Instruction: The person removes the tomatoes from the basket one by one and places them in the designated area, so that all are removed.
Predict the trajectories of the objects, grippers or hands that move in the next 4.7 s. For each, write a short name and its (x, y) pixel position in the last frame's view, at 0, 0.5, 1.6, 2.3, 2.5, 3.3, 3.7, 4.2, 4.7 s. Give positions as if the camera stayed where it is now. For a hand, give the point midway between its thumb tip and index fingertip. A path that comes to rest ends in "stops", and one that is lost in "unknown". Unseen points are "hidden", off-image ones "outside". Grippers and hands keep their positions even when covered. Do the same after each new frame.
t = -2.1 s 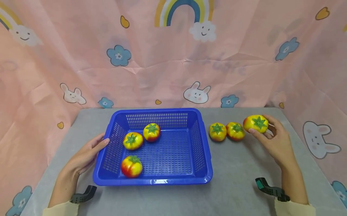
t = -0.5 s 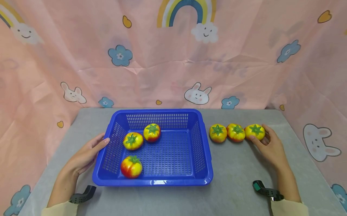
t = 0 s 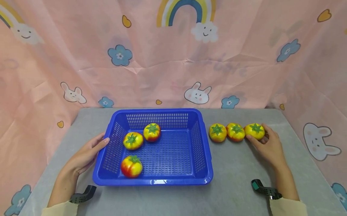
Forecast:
right hand: (259, 129) (258, 128) (258, 130) (260, 128) (262, 126) (256, 122) (249, 120) (224, 122) (205, 120)

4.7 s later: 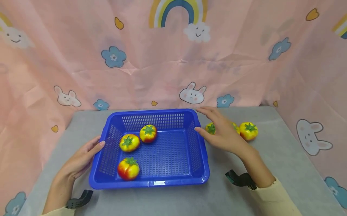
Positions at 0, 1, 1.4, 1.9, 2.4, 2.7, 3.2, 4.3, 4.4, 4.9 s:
right hand: (200, 119) (166, 118) (160, 123) (156, 132) (151, 131) (149, 134) (148, 136) stops

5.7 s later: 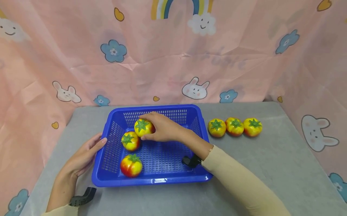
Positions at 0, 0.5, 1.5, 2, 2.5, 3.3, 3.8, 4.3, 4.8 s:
yellow-red tomato: (144, 128) (149, 129) (183, 127) (202, 132) (216, 136) (221, 140) (223, 143) stops
right hand: (146, 128) (152, 129) (185, 126) (204, 130) (218, 134) (224, 138) (225, 141) stops

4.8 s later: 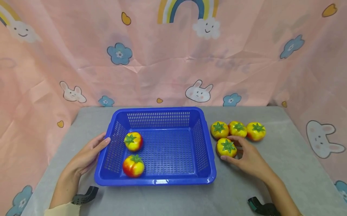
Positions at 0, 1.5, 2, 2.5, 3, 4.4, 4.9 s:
right hand: (228, 147) (229, 145) (231, 143) (232, 140) (229, 137) (201, 126) (188, 124)

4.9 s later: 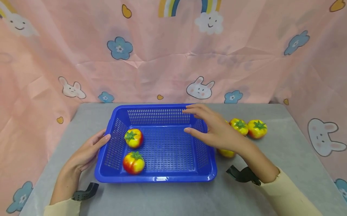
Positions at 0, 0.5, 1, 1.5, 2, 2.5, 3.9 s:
right hand: (189, 122) (171, 121) (153, 123) (140, 126) (135, 133) (136, 136) (138, 138)

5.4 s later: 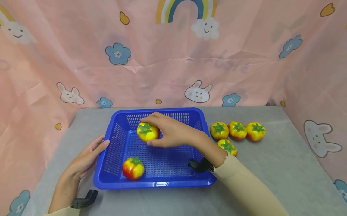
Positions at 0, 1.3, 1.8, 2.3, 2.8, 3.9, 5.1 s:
yellow-red tomato: (148, 131) (188, 132) (203, 137) (209, 139) (219, 135) (247, 142) (246, 147)
right hand: (149, 132) (190, 132) (204, 136) (209, 138) (220, 135) (248, 141) (247, 145)

